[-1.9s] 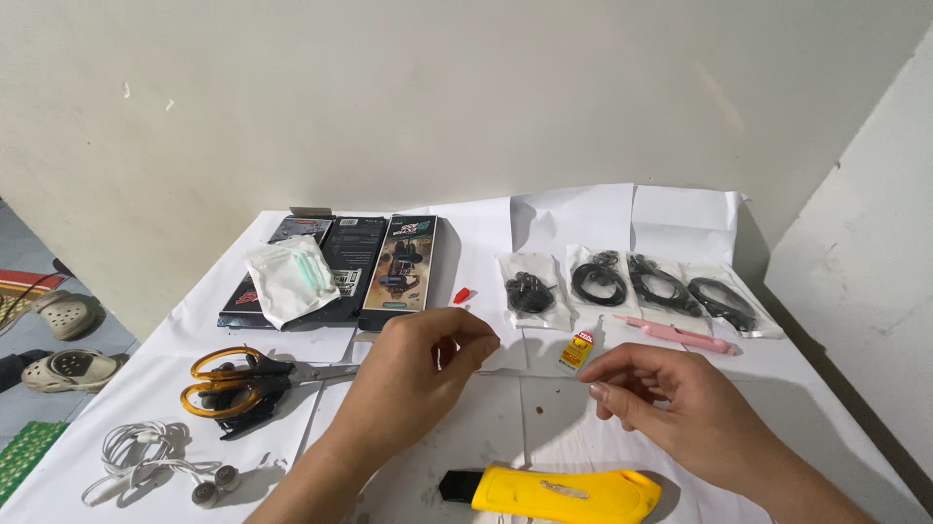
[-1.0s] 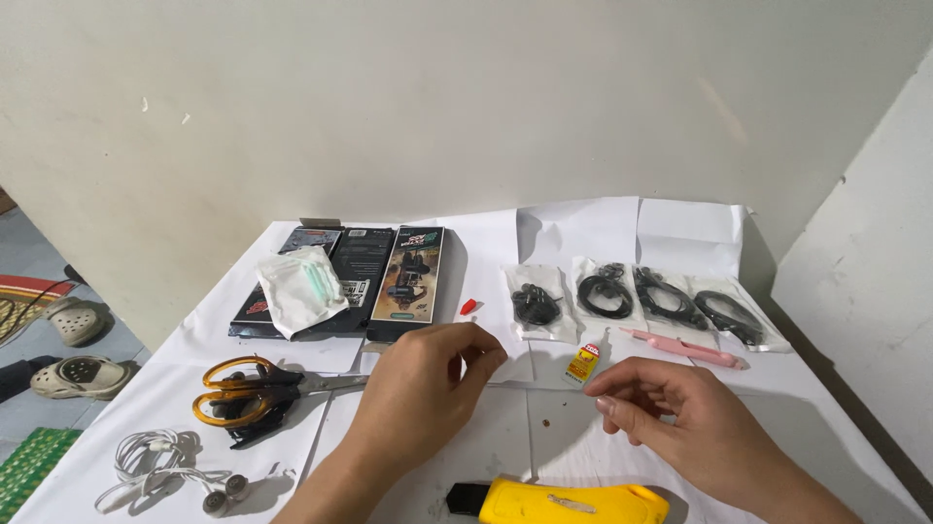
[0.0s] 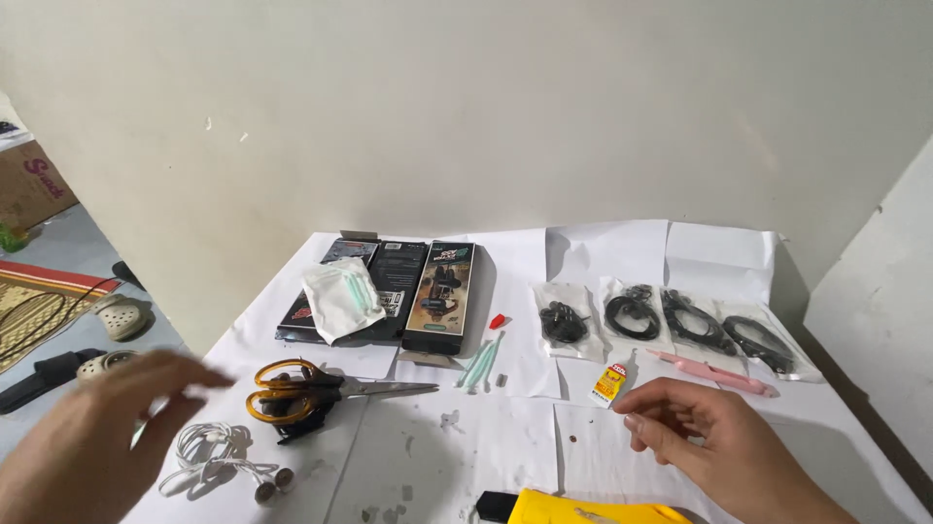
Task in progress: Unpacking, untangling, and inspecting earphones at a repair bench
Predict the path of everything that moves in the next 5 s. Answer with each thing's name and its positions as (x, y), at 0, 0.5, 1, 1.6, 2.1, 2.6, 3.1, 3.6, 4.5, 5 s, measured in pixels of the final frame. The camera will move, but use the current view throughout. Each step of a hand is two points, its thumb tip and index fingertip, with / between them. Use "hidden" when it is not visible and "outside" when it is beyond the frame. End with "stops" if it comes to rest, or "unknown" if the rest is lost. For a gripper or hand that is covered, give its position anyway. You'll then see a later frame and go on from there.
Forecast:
white wired earphones: (219, 460) (219, 460) (211, 453) (554, 382) (614, 391) (619, 398) (628, 399) (627, 402) (606, 387) (618, 389)
left hand: (197, 394)/(234, 383) (205, 439)/(231, 421) (202, 436)/(203, 422) (536, 363)/(542, 352) (608, 399)/(614, 376) (612, 404)/(612, 379) (625, 408)/(614, 362) (624, 397)/(621, 379) (600, 385)/(604, 370) (615, 387)/(615, 376)
right hand: (630, 422)/(614, 419) (624, 429)/(610, 426) (636, 421)/(618, 415) (628, 415)/(613, 398) (632, 406)/(628, 391) (636, 403)/(630, 391) (649, 390)/(647, 391) (646, 392)/(638, 394) (629, 405)/(633, 399) (630, 415)/(648, 419)

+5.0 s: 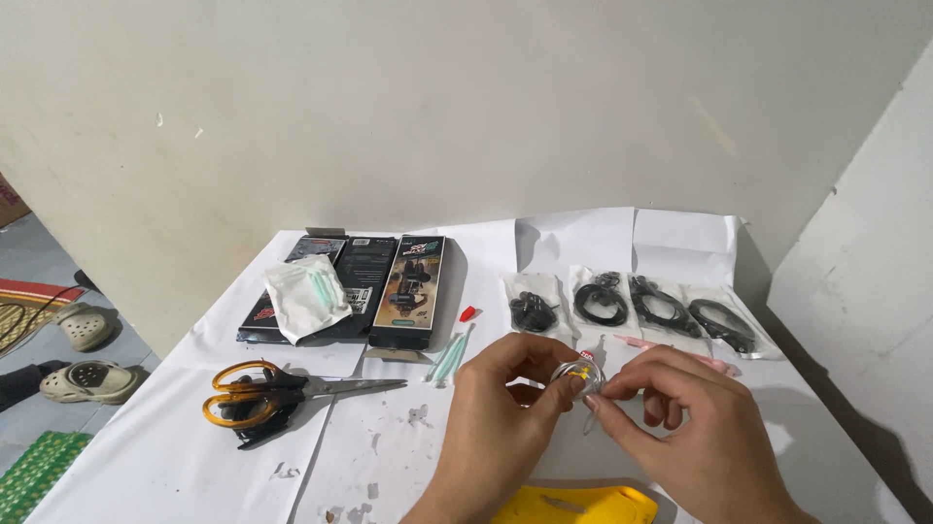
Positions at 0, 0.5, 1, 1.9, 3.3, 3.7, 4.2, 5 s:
white wired earphones: (580, 380) (573, 369) (565, 358) (597, 385) (616, 382) (624, 383) (624, 378) (603, 384)
left hand: (578, 378)/(577, 367) (551, 359)/(551, 345) (538, 347)/(542, 328) (585, 378)/(599, 355) (586, 375)/(587, 384) (625, 439)/(588, 413) (553, 338)/(549, 349) (559, 350)/(576, 339)
right hand: (595, 404)/(612, 408) (620, 393)/(632, 397) (603, 392)/(608, 380) (598, 395)/(590, 357) (616, 387)/(608, 388) (626, 371)/(618, 362) (629, 370)/(623, 358) (610, 391)/(603, 376)

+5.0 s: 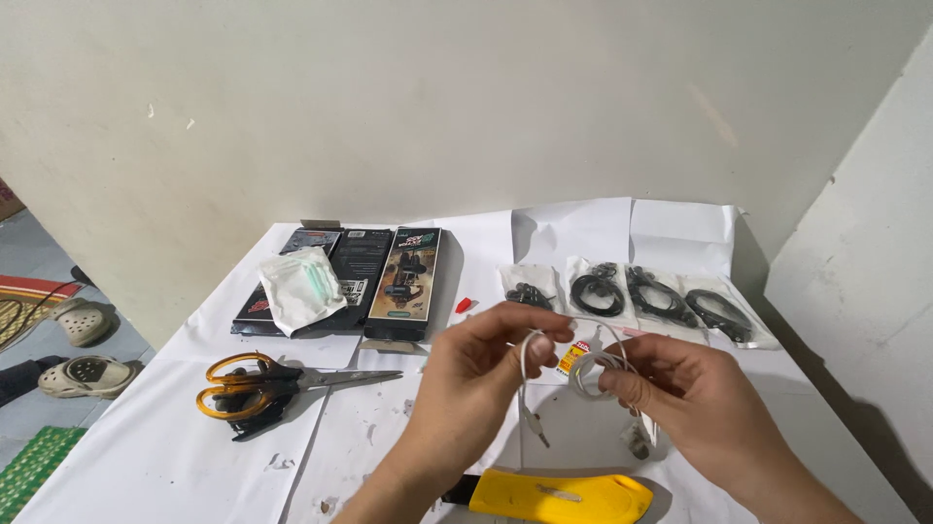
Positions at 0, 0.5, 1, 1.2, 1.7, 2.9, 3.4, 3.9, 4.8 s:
white wired earphones: (595, 373) (611, 324) (619, 276) (619, 276) (587, 305) (584, 391) (674, 400) (613, 445) (729, 413)
left hand: (549, 338)/(567, 327) (482, 296)/(497, 299) (420, 277)/(441, 284) (398, 276)/(422, 282) (346, 272)/(367, 286) (394, 267)/(413, 285) (434, 276)/(448, 296) (514, 317)/(519, 341) (539, 349)/(544, 370)
right hand: (603, 379)/(596, 365) (641, 343)/(637, 334) (715, 302)/(696, 301) (732, 294)/(716, 300) (837, 270)/(835, 298) (753, 353)/(772, 399) (738, 319)/(734, 322) (583, 412)/(581, 407) (569, 434)/(557, 392)

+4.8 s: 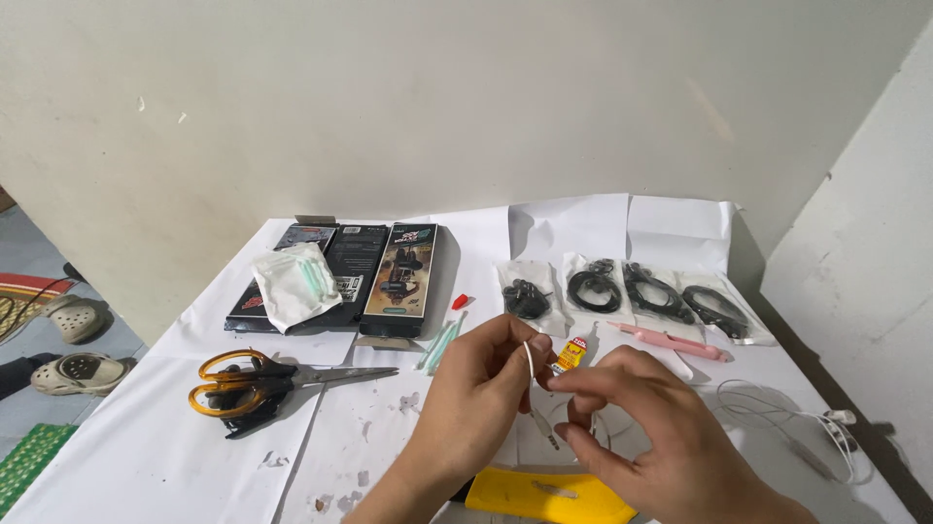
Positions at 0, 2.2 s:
left hand: (538, 344)/(543, 365) (768, 463)/(758, 453)
right hand: (568, 429)/(556, 387) (576, 382)/(584, 383)

